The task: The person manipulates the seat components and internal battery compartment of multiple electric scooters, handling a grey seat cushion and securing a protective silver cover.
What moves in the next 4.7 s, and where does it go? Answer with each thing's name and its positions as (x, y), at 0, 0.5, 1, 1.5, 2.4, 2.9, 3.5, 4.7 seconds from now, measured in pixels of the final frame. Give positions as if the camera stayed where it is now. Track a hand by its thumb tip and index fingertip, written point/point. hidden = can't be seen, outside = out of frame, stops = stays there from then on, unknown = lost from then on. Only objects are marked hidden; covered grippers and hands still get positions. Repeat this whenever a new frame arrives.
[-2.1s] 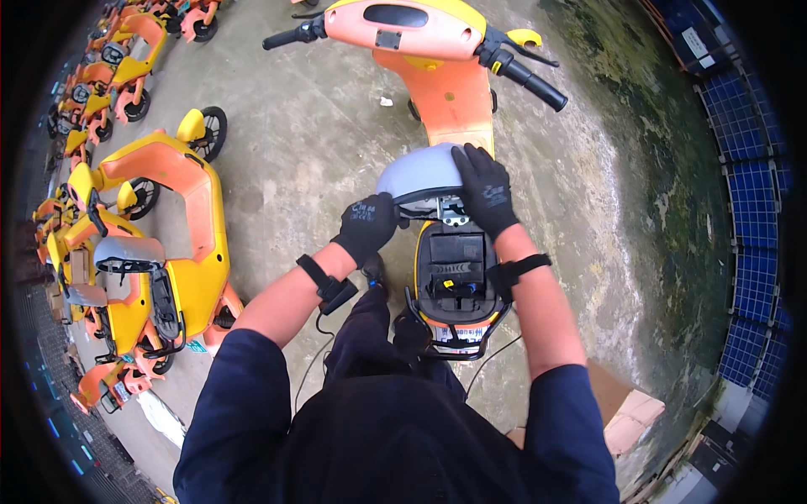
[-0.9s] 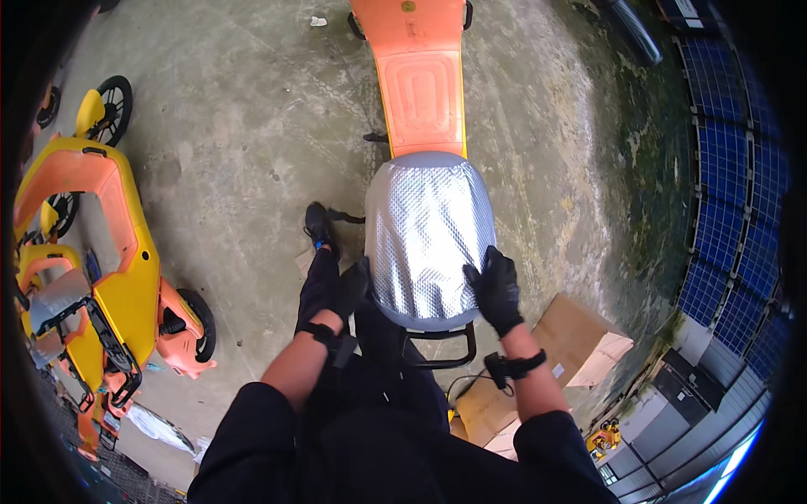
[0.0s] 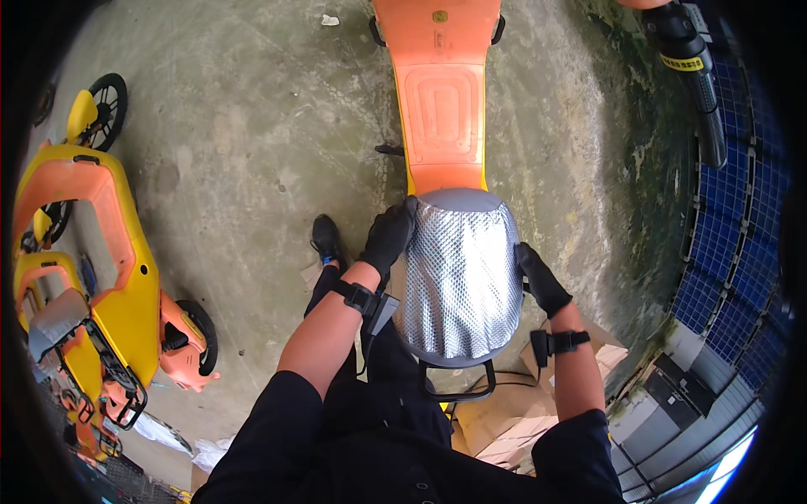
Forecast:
grey scooter seat with silver cover: (459, 275) (469, 222) (455, 142) (417, 144) (405, 189) (406, 182) stops
left hand: (414, 202)/(407, 210) (394, 201)/(408, 199) (393, 209)/(403, 205) (394, 192)/(397, 192) (386, 205)/(388, 202) (396, 217)/(395, 212) (389, 212)/(388, 205) (405, 221)/(399, 205)
right hand: (523, 247)/(514, 247) (539, 244)/(538, 228) (489, 198)/(489, 206) (484, 194)/(488, 189) (480, 222)/(479, 207) (479, 214)/(483, 190) (481, 217)/(476, 204) (454, 226)/(458, 215)

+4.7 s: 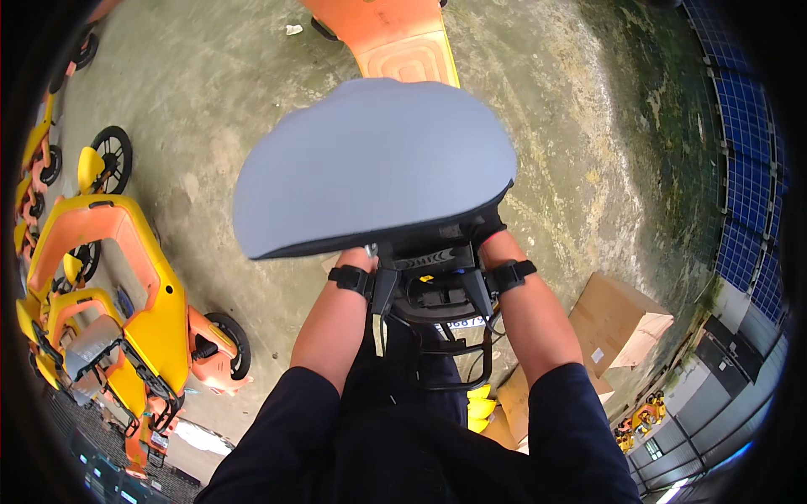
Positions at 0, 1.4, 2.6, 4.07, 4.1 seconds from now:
grey scooter seat with silver cover: (376, 168) (431, 260) (438, 261) (383, 168) (380, 157)
left hand: (387, 205)/(381, 191) (390, 230)/(371, 203) (383, 215)/(385, 215) (303, 235)/(327, 215) (297, 222)/(330, 209)
right hand: (439, 201)/(443, 189) (477, 218)/(504, 172) (511, 234)/(515, 218) (521, 147)/(486, 149) (524, 141)/(487, 143)

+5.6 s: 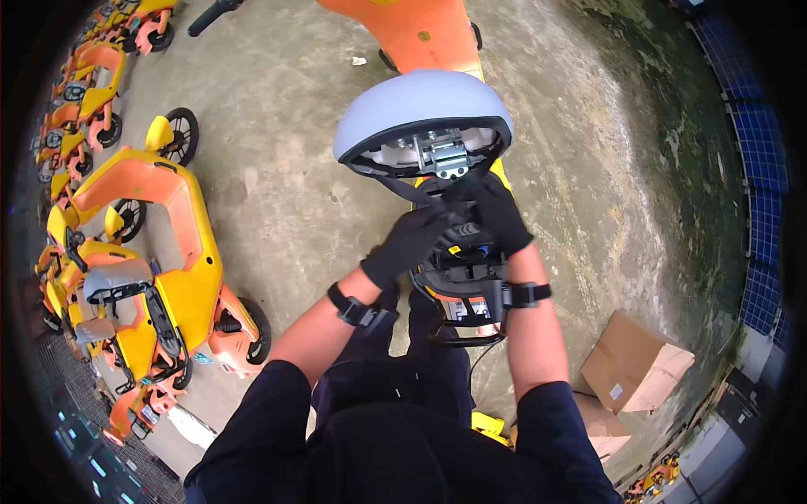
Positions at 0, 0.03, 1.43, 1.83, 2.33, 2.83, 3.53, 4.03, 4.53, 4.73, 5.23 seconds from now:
black seat cover straps: (429, 197) (425, 196) (442, 189) (436, 187) (427, 187) (442, 183) (424, 199) (431, 196) (426, 192) (430, 191) (434, 182)
left hand: (429, 219)/(434, 219) (437, 214)/(443, 217) (428, 194)/(437, 191) (423, 172)/(439, 172) (431, 179)/(443, 172) (424, 197)/(429, 197) (416, 195)/(425, 176) (419, 188)/(432, 189) (419, 185)/(429, 195) (423, 192)/(435, 192) (395, 174)/(407, 180)
right hand: (471, 185)/(464, 185) (460, 187)/(451, 185) (447, 206)/(444, 201) (451, 178)/(452, 174) (454, 159)/(445, 149) (464, 178)/(460, 188) (426, 225)/(424, 219) (445, 202)/(439, 205) (429, 196)/(423, 187) (433, 197)/(425, 189) (469, 201)/(463, 185)

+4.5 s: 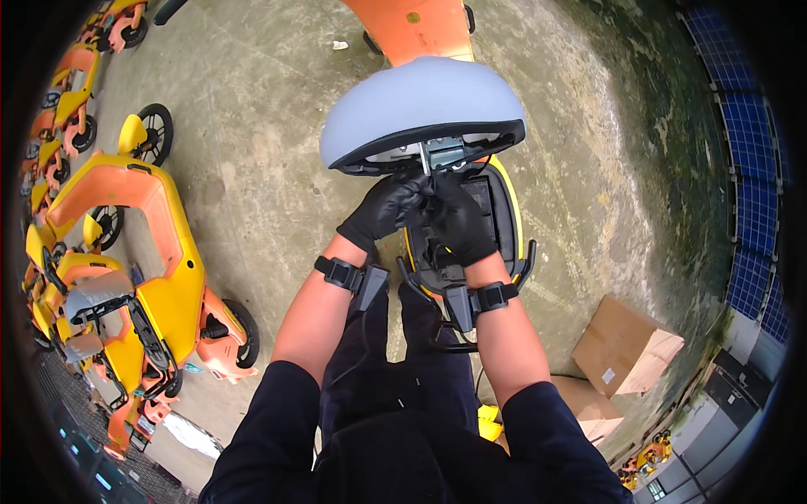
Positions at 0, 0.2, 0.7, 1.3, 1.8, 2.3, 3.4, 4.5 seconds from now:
black seat cover straps: (429, 186) (432, 185) (437, 176) (430, 181) (457, 153) (460, 164) (420, 185) (445, 178)
left hand: (421, 180)/(431, 190) (424, 187)/(437, 186) (393, 166)/(406, 173) (401, 189)/(406, 181) (367, 209)/(382, 190) (420, 189)/(427, 179) (412, 176)/(411, 196) (420, 184)/(438, 183)
right hand: (432, 191)/(425, 181) (436, 192)/(427, 184) (477, 197)/(470, 180) (460, 189)/(450, 186) (544, 156)/(542, 152) (544, 162)/(540, 147) (423, 197)/(413, 185) (472, 183)/(467, 175)

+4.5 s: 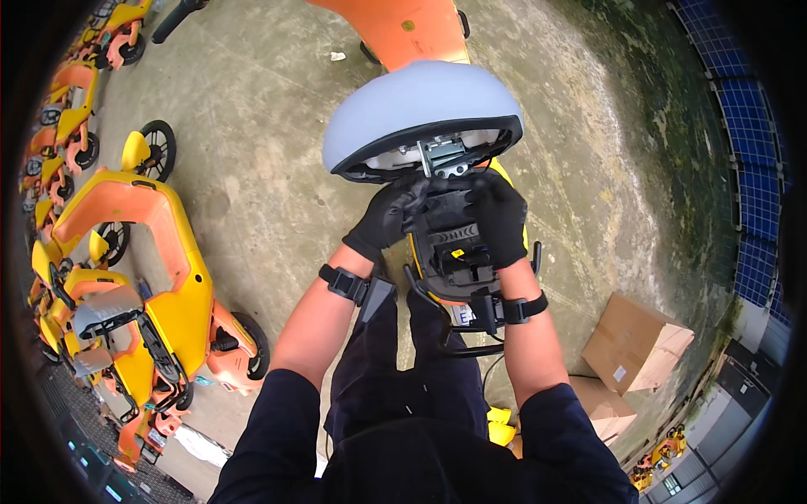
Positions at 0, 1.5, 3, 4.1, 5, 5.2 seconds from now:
black seat cover straps: (444, 185) (453, 201) (441, 187) (444, 173) (432, 184) (425, 184)
left hand: (420, 192)/(437, 190) (421, 215)/(433, 222) (439, 186)/(447, 186) (417, 204)/(418, 192) (427, 195)/(438, 199) (417, 198)/(432, 198)
right hand: (471, 188)/(465, 180) (480, 198)/(480, 192) (461, 195)/(461, 183) (540, 173)/(522, 173) (440, 206)/(437, 194) (432, 213)/(429, 198)

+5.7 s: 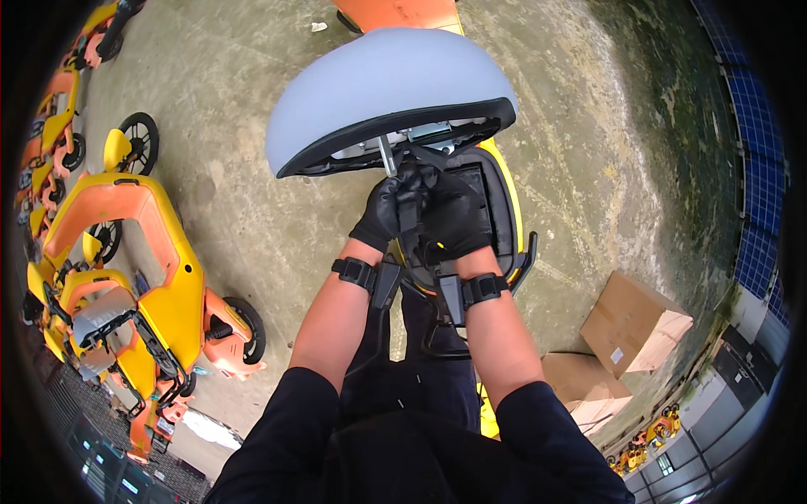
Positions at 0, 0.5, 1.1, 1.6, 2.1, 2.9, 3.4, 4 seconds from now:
grey scooter seat with silver cover: (391, 96) (391, 96) (391, 96) (391, 96) (391, 96) (441, 207) (445, 208) (463, 218)
black seat cover straps: (416, 166) (423, 162) (427, 160) (443, 154) (427, 154) hidden hidden hidden
left hand: (396, 173)/(411, 172) (423, 187)/(431, 178) (413, 187)/(422, 170) (377, 180)/(378, 171) (343, 198)/(359, 179) (387, 232)/(368, 176) (416, 266)/(393, 236) (411, 242)/(424, 239)
right hand: (415, 197)/(414, 171) (434, 189)/(439, 175) (451, 166)/(445, 178) (570, 140)/(568, 153) (467, 193)/(465, 175) (509, 356)/(509, 344) (464, 370)/(471, 357) (456, 248)/(489, 213)

